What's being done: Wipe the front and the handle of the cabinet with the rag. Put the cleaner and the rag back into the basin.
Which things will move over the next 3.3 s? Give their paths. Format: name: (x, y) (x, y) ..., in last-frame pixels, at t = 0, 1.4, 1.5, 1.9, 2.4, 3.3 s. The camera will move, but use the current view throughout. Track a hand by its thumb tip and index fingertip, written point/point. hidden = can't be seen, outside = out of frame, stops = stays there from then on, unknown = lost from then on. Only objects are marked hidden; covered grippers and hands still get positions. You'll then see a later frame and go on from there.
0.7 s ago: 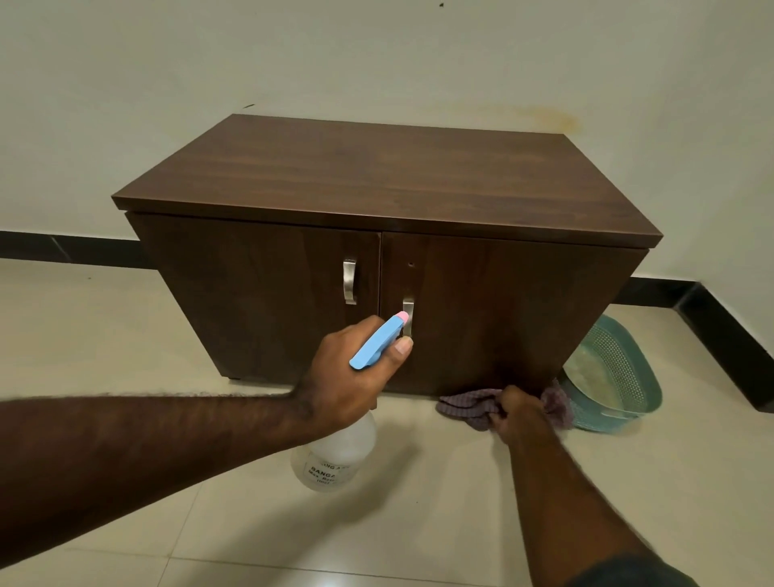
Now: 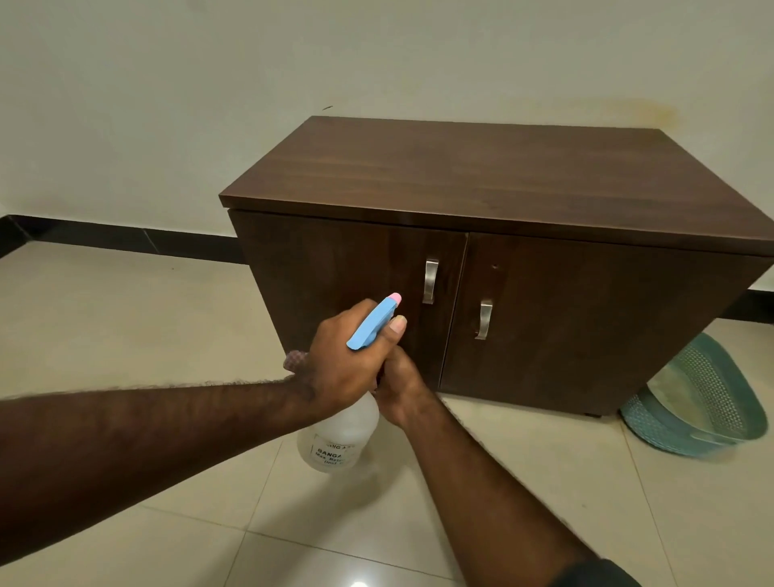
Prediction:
white spray bottle with blue trigger: (346, 407) outside outside (716, 342) (686, 369) (664, 362)
purple checkered rag: (298, 362) outside outside (738, 426) (720, 427) (724, 419)
left hand: (401, 317)/(394, 317) outside outside outside/(762, 280) (743, 335)/(708, 312) (704, 338)/(674, 318)
right hand: (359, 336)/(347, 346) outside outside (757, 396)/(738, 398) (727, 404)/(744, 391) (754, 401)/(758, 374)

